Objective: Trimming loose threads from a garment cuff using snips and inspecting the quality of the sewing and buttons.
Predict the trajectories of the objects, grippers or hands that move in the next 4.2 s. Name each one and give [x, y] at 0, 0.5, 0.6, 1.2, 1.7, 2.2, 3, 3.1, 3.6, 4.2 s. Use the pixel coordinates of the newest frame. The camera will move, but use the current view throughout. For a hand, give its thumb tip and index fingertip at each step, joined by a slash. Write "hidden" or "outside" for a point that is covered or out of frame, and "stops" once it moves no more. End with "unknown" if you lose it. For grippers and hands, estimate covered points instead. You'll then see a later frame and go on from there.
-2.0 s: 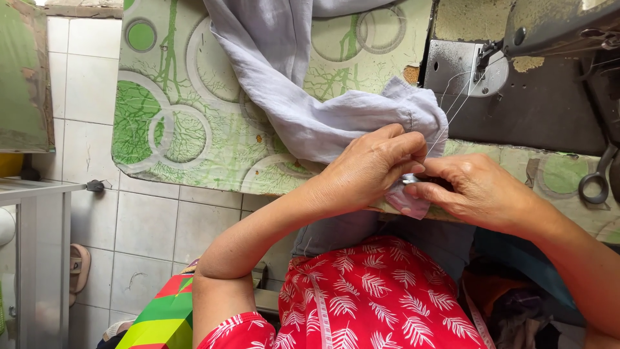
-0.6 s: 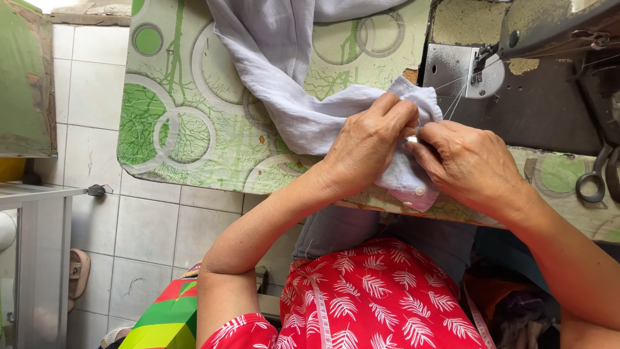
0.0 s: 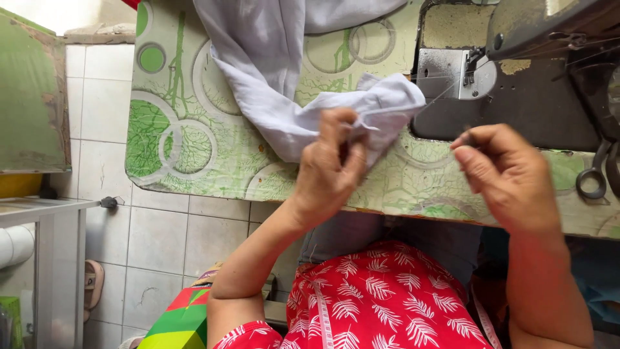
pale lavender shirt: [276, 111] [275, 110] [272, 112] [275, 124] [271, 127] [258, 115] [272, 117] [274, 124] [282, 134] [284, 144]
red thread snips: [469, 142] [398, 156] [395, 156] [393, 187] [441, 164] [395, 178] [413, 204] [412, 196] [416, 184] [420, 198]
left hand: [365, 144]/[361, 130] [348, 145]/[357, 124] [356, 148]/[359, 123] [342, 173]/[349, 139] [323, 178]/[337, 163] [300, 171]/[291, 157] [375, 151]/[371, 120] [373, 172]/[382, 159] [364, 186]/[356, 184] [306, 273]/[300, 268]
right hand: [457, 152]/[455, 147] [389, 161]/[393, 161] [386, 161]/[392, 160] [373, 188]/[380, 178] [396, 178]/[410, 133] [373, 194]/[374, 183] [379, 208]/[389, 164] [379, 208]/[393, 155] [388, 209]/[390, 160] [389, 201]/[392, 162]

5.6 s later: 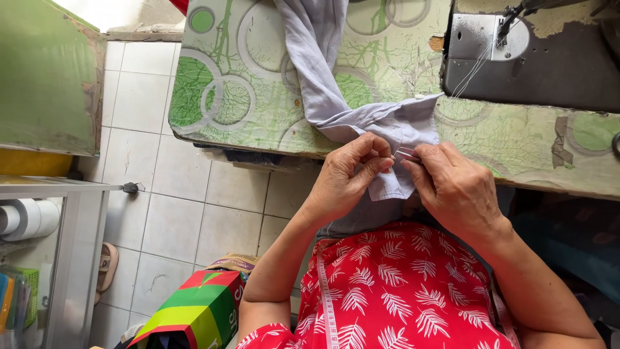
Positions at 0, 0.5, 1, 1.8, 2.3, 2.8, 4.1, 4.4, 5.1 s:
red thread snips: [411, 155] [423, 142] [402, 169] [420, 175] [441, 144] [461, 114] [565, 113] stops
left hand: [391, 158]/[390, 162] [356, 201]/[356, 201] [376, 168]/[383, 163] [380, 126]/[378, 121] [382, 123]/[377, 120] [340, 153]/[340, 152] [283, 207]/[279, 203] [341, 195]/[333, 189] [361, 191]/[353, 198]
right hand: [407, 164]/[415, 156] [412, 151]/[422, 144] [402, 169]/[393, 151] [397, 171]/[394, 155] [395, 136]/[409, 131] [441, 117]/[455, 103] [417, 134]/[414, 111] [421, 155]/[431, 145] [439, 150]/[453, 116]

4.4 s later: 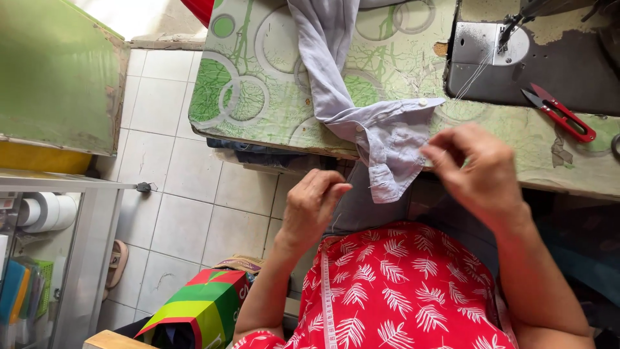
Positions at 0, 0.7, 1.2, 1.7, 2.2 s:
pale lavender shirt: [327, 85] [328, 85] [320, 82] [328, 56] [313, 63]
left hand: [348, 189]/[340, 183] [366, 184]/[359, 192] [304, 181]/[311, 156] [340, 185]/[341, 162] [291, 171]/[295, 159]
right hand: [424, 152]/[433, 143] [440, 147]/[453, 115] [345, 253]/[332, 231] [379, 206]/[367, 183] [380, 166]/[365, 156]

